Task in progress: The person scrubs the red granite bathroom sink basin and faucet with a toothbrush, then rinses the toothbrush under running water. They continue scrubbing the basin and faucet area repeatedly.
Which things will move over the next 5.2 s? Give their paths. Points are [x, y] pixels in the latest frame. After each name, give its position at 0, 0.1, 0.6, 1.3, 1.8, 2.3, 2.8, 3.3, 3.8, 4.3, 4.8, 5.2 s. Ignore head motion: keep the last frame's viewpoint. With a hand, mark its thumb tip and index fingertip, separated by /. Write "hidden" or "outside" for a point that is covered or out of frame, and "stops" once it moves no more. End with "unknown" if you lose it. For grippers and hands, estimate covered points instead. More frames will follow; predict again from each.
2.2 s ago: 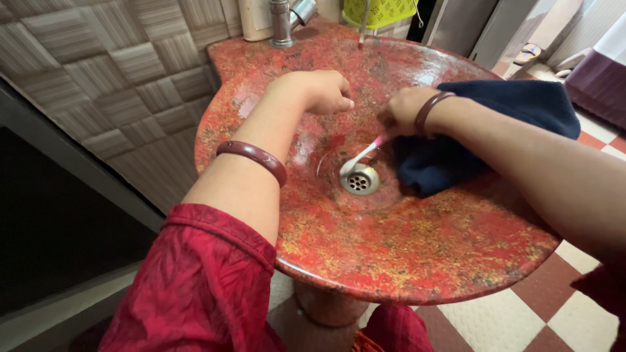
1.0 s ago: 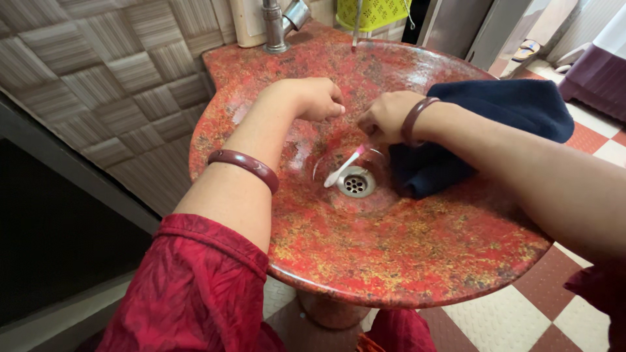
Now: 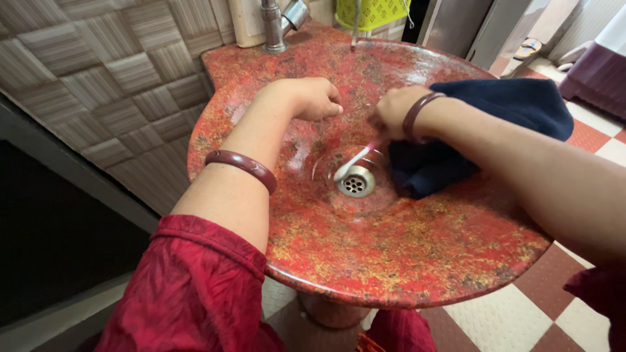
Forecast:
pink and white toothbrush: [371, 147] [384, 136] [364, 149] [372, 142] [377, 145] [371, 140] [381, 141] [359, 154] [387, 126] [371, 134] [358, 150] [362, 146]
right hand: [379, 147]/[387, 129] [384, 144]/[397, 129] [376, 143]/[383, 129] [376, 143]/[382, 128] [383, 140]/[387, 128] [381, 136]/[381, 126] [380, 141]/[387, 129] [374, 141]/[374, 133] [381, 137]/[395, 122] [381, 129]/[382, 122] [368, 142]/[372, 132] [376, 142]/[385, 130]

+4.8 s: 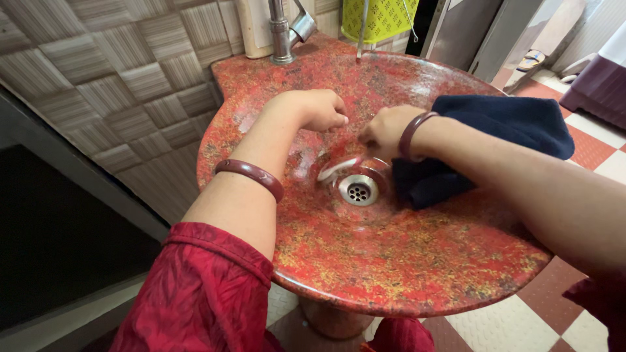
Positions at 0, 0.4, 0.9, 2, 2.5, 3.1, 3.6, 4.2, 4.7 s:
pink and white toothbrush: [361, 158] [365, 155] [395, 137] [394, 138] [385, 142] [386, 140] [396, 139] [371, 148] [393, 135]
right hand: [371, 151]/[375, 142] [379, 151]/[388, 140] [394, 139]/[404, 130] [393, 146]/[401, 135] [384, 144]/[393, 137] [386, 154]/[397, 136] [392, 146]/[404, 135] [382, 155]/[386, 140] [384, 145]/[396, 136]

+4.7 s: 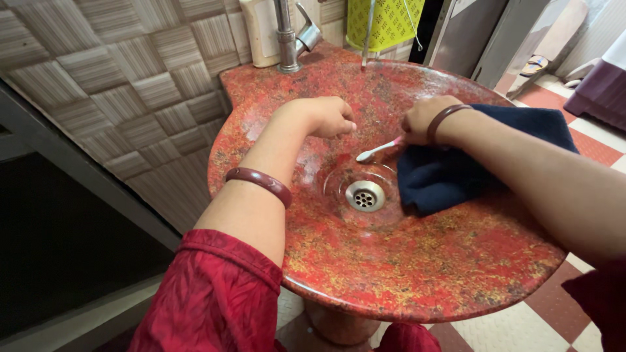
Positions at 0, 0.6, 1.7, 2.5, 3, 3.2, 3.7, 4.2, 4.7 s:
pink and white toothbrush: [398, 141] [367, 162] [445, 157] [393, 95] [452, 170] [431, 172] [437, 188] [441, 189] [436, 185]
navy blue cloth: [479, 154] [479, 154] [460, 152] [394, 84] [401, 85] stops
left hand: [351, 128]/[350, 127] [353, 128]/[352, 127] [358, 128]/[358, 127] [345, 125]/[348, 118] [354, 134]/[356, 129] [358, 138]/[358, 134] [357, 136]/[358, 131] [359, 135]/[359, 131] [361, 140]/[362, 137]
right hand: [389, 151]/[401, 141] [367, 169]/[383, 160] [472, 171]/[456, 149] [418, 92]/[404, 86] [471, 170]/[453, 169] [435, 186]/[437, 178] [432, 197]/[441, 193] [437, 193]/[442, 188] [443, 191]/[443, 187]

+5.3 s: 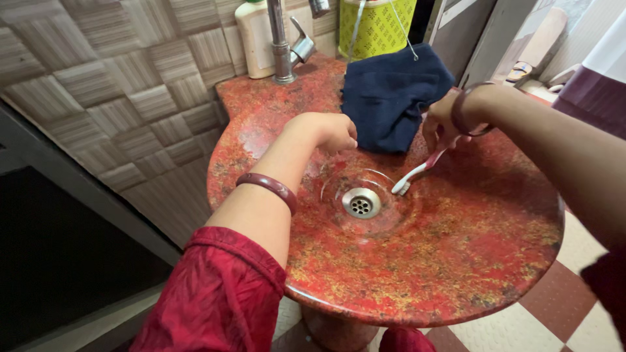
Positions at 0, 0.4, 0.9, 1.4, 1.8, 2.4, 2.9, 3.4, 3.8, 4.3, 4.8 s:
pink and white toothbrush: [431, 161] [427, 185] [382, 204] [361, 186] [367, 202] [361, 194] [353, 153] [346, 198] [346, 163] [347, 198] [359, 163]
left hand: [351, 147]/[353, 144] [350, 144]/[350, 142] [349, 140]/[351, 137] [343, 132]/[345, 127] [340, 132]/[342, 127] [338, 128]/[340, 120] [337, 132]/[339, 127] [332, 125]/[335, 121] stops
right hand: [441, 156]/[435, 155] [426, 189]/[428, 188] [399, 202]/[397, 201] [378, 187]/[366, 182] [379, 194]/[372, 190] [373, 189]/[369, 184] [370, 170]/[358, 160] [369, 193]/[349, 180] [365, 175]/[355, 163] [366, 196]/[350, 186] [377, 184]/[354, 170]

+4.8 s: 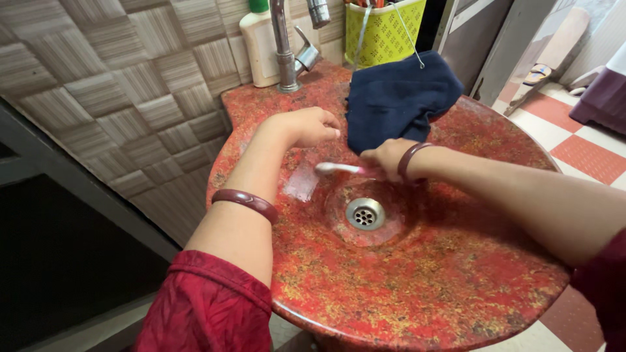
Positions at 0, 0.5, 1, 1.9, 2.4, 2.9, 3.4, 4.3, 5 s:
pink and white toothbrush: [365, 171] [361, 208] [364, 198] [420, 263] [344, 236] [333, 238] [348, 221] [427, 272] [460, 280]
left hand: [335, 136]/[338, 131] [336, 137]/[338, 130] [339, 121]/[345, 110] [316, 218]/[320, 192] [305, 202]/[302, 194] [297, 186]/[293, 183] [295, 180]/[292, 176] [306, 193]/[306, 184] [306, 193]/[306, 184]
right hand: [383, 193]/[360, 178] [383, 199]/[367, 196] [380, 202]/[378, 195] [424, 266]/[442, 260] [394, 262]/[386, 251] [349, 246]/[358, 241] [361, 234]/[365, 228] [441, 271]/[434, 258] [477, 273]/[473, 259]

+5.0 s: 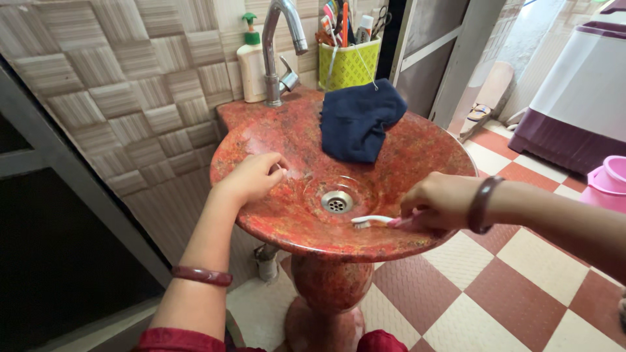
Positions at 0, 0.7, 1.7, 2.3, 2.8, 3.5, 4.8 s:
pink and white toothbrush: [398, 223] [413, 216] [377, 190] [369, 184] [371, 177] [379, 180] [355, 187]
left hand: [286, 172]/[286, 167] [287, 174]/[287, 170] [285, 181]/[287, 177] [327, 156]/[330, 154] [306, 162]/[305, 166] [310, 168]/[309, 170] [311, 164]/[311, 168]
right hand: [407, 213]/[407, 209] [426, 207]/[422, 206] [378, 200]/[377, 194] [375, 188]/[371, 184] [373, 175]/[372, 169] [378, 179]/[378, 176] [365, 187]/[364, 183]

